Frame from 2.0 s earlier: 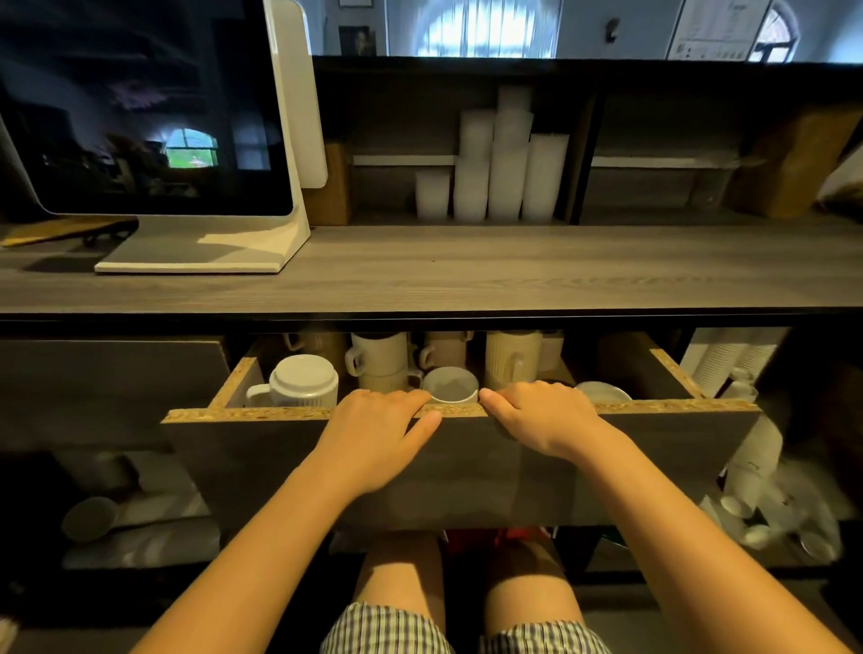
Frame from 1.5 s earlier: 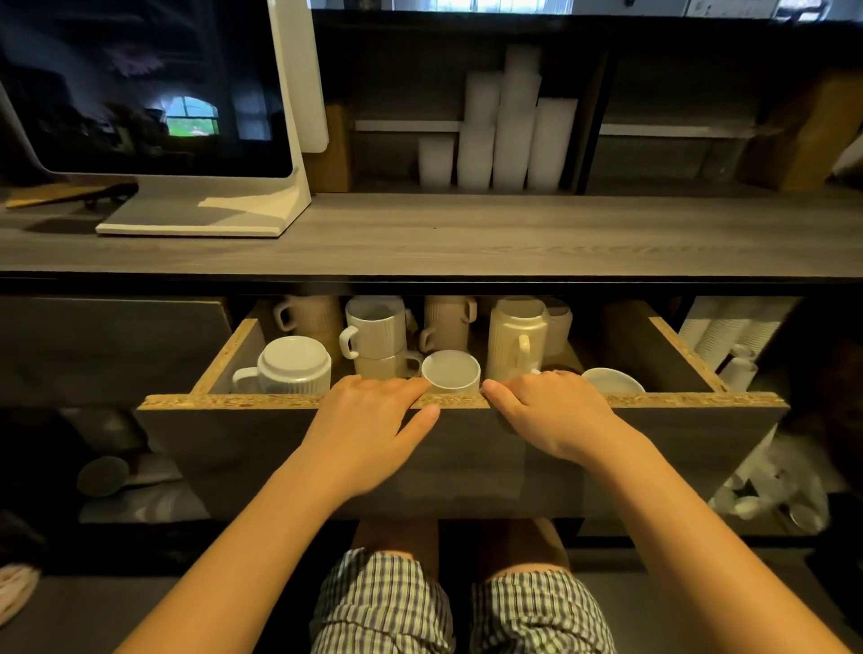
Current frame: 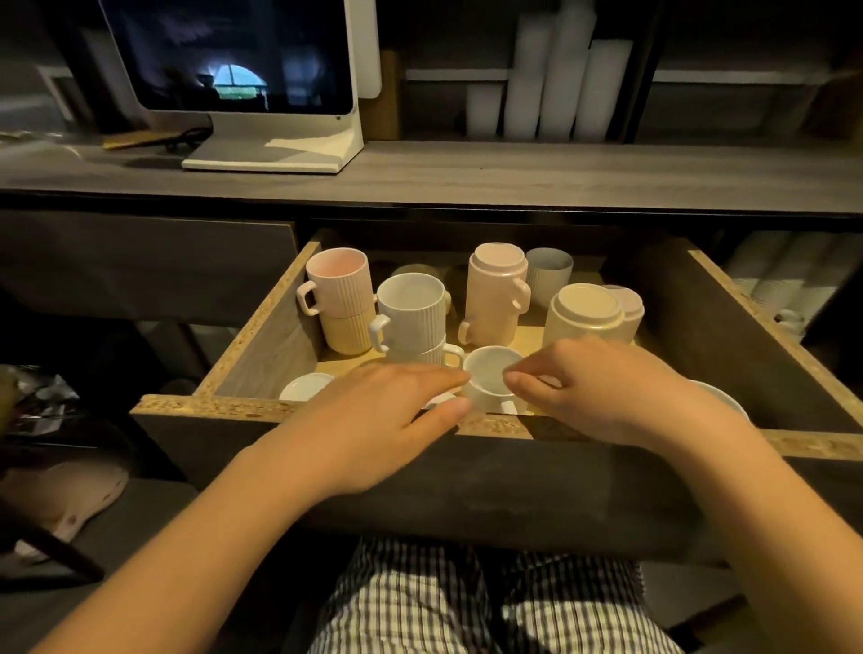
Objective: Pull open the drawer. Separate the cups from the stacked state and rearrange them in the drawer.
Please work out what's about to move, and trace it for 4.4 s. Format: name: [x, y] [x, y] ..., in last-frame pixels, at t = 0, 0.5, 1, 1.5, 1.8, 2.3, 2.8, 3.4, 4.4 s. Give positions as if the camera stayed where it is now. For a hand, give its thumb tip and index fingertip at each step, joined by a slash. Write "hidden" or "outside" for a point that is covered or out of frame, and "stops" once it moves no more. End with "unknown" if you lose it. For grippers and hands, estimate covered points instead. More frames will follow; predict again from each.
wooden drawer: [499, 405] [479, 398] stops
white ribbed mug: [307, 388] [307, 388] [314, 392] [331, 383] [343, 299] [375, 259] [345, 283] [300, 366] [308, 395]
left hand: [469, 390]/[482, 355] [391, 357]/[405, 335] [350, 407]/[351, 381] [347, 400]/[344, 366] [336, 322]/[355, 281] [386, 311]/[392, 236] [352, 345]/[370, 264] [298, 391]/[323, 327] [344, 395]/[368, 348]
right hand: [489, 370]/[493, 373] [438, 346]/[423, 328] [417, 391]/[408, 380] [422, 382]/[412, 377] [392, 329]/[371, 277] [380, 271]/[388, 228] [354, 304]/[345, 259] [273, 386]/[297, 342] [461, 421]/[400, 391]

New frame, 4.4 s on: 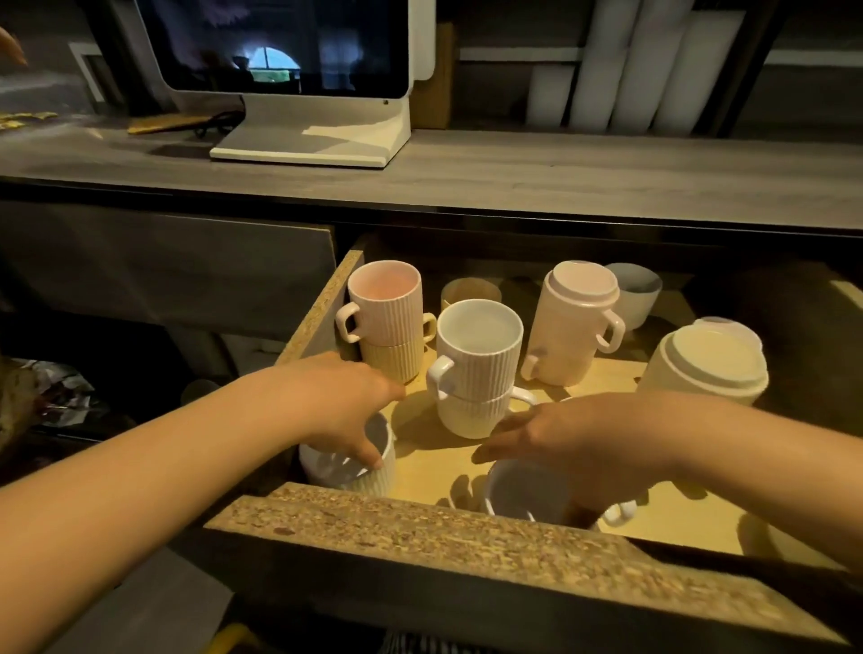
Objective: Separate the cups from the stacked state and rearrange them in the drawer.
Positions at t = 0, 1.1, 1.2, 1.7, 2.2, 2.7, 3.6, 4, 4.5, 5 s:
white ribbed mug: [351, 461] [357, 460] [357, 459] [378, 470] stops
white ribbed mug: [529, 492] [469, 466] [461, 464] [466, 471] stops
white ribbed mug: [614, 502] [614, 502] [614, 502] [614, 502] [602, 451] [596, 479] [603, 484] stops
pale yellow ribbed mug: [707, 367] [707, 367] [707, 367] [707, 367] [707, 367] [707, 367] [719, 368] [705, 374] [731, 337] [727, 317]
left hand: [393, 456]/[420, 391] [380, 473]/[394, 404] [380, 473]/[392, 405] [434, 422]/[448, 378] [574, 452]/[592, 395] [565, 476]/[582, 419] [649, 392]/[659, 338] [669, 408]/[673, 341] [670, 407]/[691, 304] [683, 376]/[701, 265]
right hand: [544, 504]/[463, 453] [454, 498]/[458, 419] [446, 497]/[454, 418] [508, 419]/[489, 372] [588, 471]/[549, 399] [574, 511]/[564, 426] [670, 347]/[672, 307] [655, 386]/[667, 344] [718, 348]/[705, 283] [762, 333]/[692, 287]

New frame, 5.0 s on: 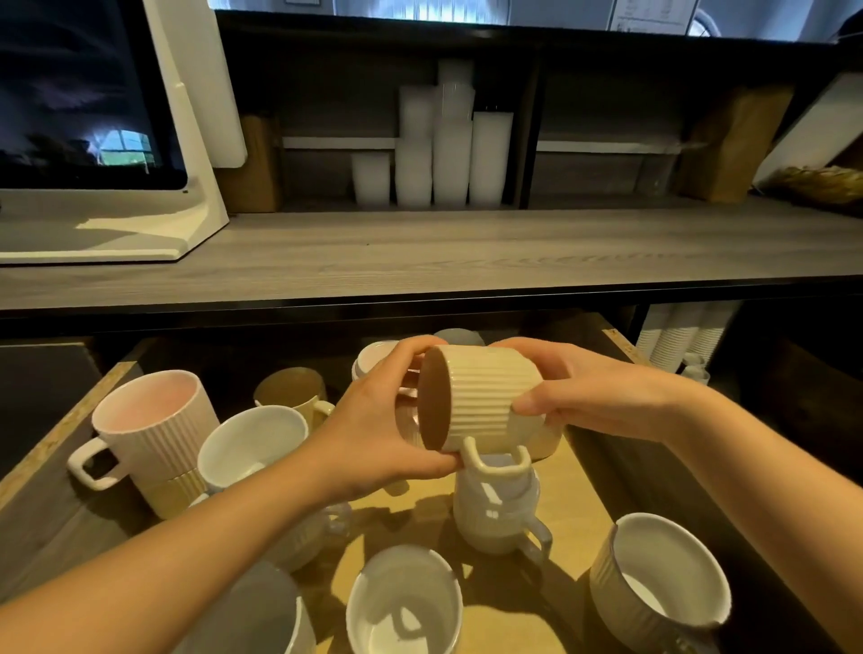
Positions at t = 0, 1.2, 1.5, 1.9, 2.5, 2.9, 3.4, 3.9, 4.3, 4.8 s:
white ribbed mug: [405, 603] [405, 603] [405, 603] [404, 629] [403, 623] [403, 619] [408, 612] stops
pale yellow ribbed mug: [480, 401] [477, 422] [515, 485] [548, 580] [528, 609] [526, 608] [528, 608] [522, 598] stops
white ribbed mug: [254, 449] [254, 449] [254, 449] [254, 449] [254, 449] [254, 449] [254, 449] [254, 449] [254, 464] [248, 467]
left hand: [469, 463]/[459, 346] [493, 471]/[480, 375] [513, 520]/[516, 424] [470, 586]/[469, 548] [459, 594]/[456, 563] [460, 593]/[458, 552] [408, 555]/[430, 499] [286, 458]/[323, 368] [231, 492]/[261, 408] [205, 468]/[245, 412]
right hand: [511, 412]/[465, 364] [478, 452]/[453, 360] [506, 507]/[482, 421] [547, 596]/[502, 487] [533, 642]/[484, 517] [532, 635]/[476, 518] [542, 616]/[482, 522] [356, 467]/[349, 423] [238, 491]/[256, 408] [185, 496]/[244, 423]

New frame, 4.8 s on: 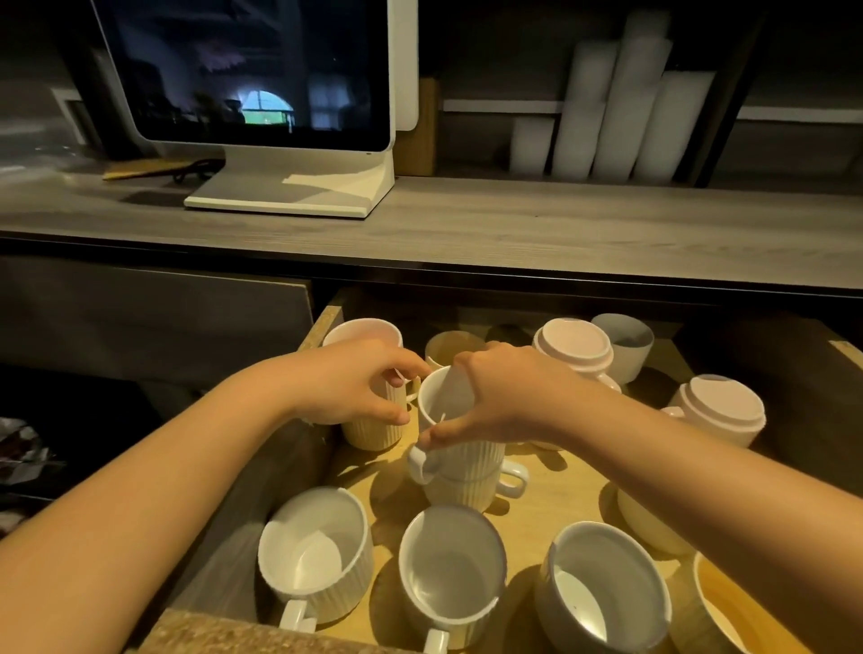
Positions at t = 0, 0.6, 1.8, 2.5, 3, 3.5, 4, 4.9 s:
white ribbed mug: [456, 418] [458, 422] [409, 375] [367, 422] [366, 438] [370, 435] [364, 432] [366, 462]
white ribbed mug: [464, 485] [464, 485] [464, 485] [464, 485] [464, 485] [464, 485] [464, 485] [469, 454]
left hand: [423, 411]/[449, 367] [385, 416]/[399, 324] [362, 437]/[355, 348] [332, 502]/[328, 477] [332, 443]/[339, 418] [352, 437]/[350, 412] [355, 436]/[334, 419] [450, 450]/[453, 406]
right hand: [409, 433]/[441, 377] [414, 434]/[436, 367] [370, 398]/[400, 323] [334, 433]/[364, 365] [334, 454]/[361, 380] [355, 447]/[384, 385] [369, 443]/[380, 405] [461, 474]/[439, 398]

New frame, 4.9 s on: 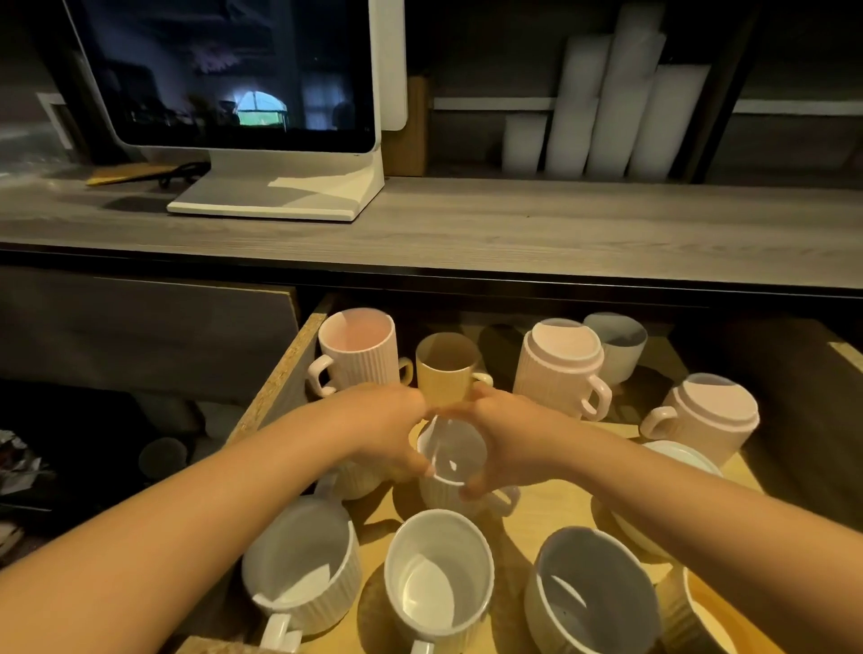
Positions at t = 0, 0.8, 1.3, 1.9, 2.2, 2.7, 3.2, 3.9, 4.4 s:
pink ribbed mug: [561, 361] [561, 361] [561, 361] [564, 361] [555, 358] [576, 354] [581, 362] [582, 402] [573, 437]
left hand: [438, 462]/[442, 415] [435, 452]/[449, 406] [436, 461]/[448, 411] [531, 391]/[527, 323] [554, 407]/[546, 319] [554, 420]/[557, 309] [563, 421]/[556, 309] [584, 444]/[578, 342] [515, 475]/[523, 385]
right hand: [450, 487]/[428, 407] [424, 471]/[439, 411] [429, 480]/[437, 406] [551, 342]/[567, 294] [529, 371]/[547, 319] [561, 364]/[581, 321] [613, 351]/[575, 327] [579, 392]/[560, 361] [558, 463]/[544, 374]

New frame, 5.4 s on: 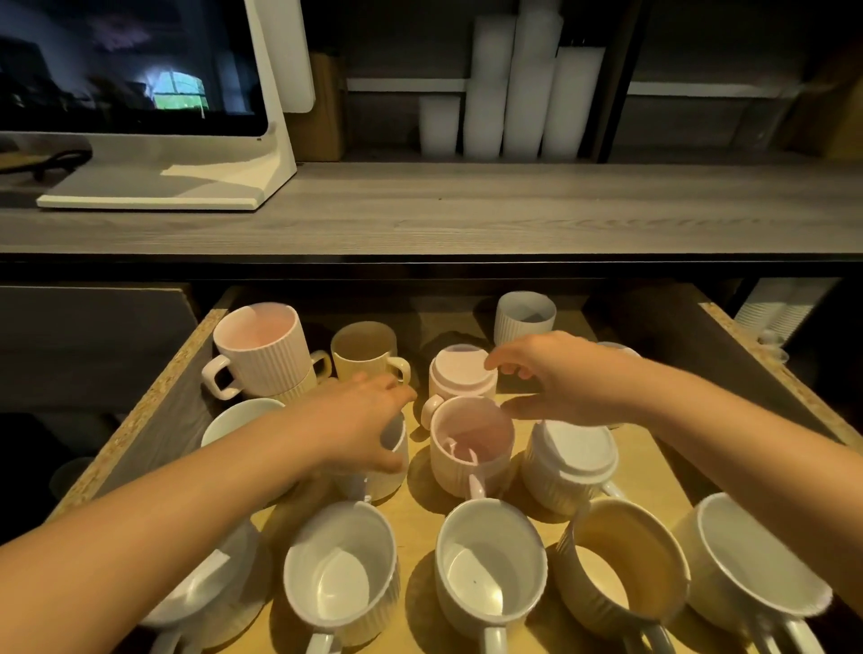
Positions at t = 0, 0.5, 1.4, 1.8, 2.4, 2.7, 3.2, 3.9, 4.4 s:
white ribbed mug: [570, 465] [570, 463] [577, 367] [587, 378] [587, 426] [578, 440] [579, 445] stops
pink ribbed mug: [619, 352] [619, 352] [619, 352] [619, 352] [619, 352] [619, 352] [619, 352] [621, 363] [646, 339]
left hand: [418, 456]/[433, 383] [546, 437]/[550, 378] [550, 427]/[548, 320] [586, 418]/[577, 319] [563, 434]/[563, 355] [507, 463]/[516, 387] [513, 452]/[518, 388] [593, 382]/[587, 346] [594, 386]/[605, 311]
right hand: [491, 404]/[471, 357] [543, 475]/[537, 414] [597, 377]/[548, 334] [564, 345]/[549, 350] [596, 388]/[582, 379] [591, 412]/[575, 396] [594, 411]/[582, 398] [588, 387]/[598, 333] [601, 352]/[615, 301]

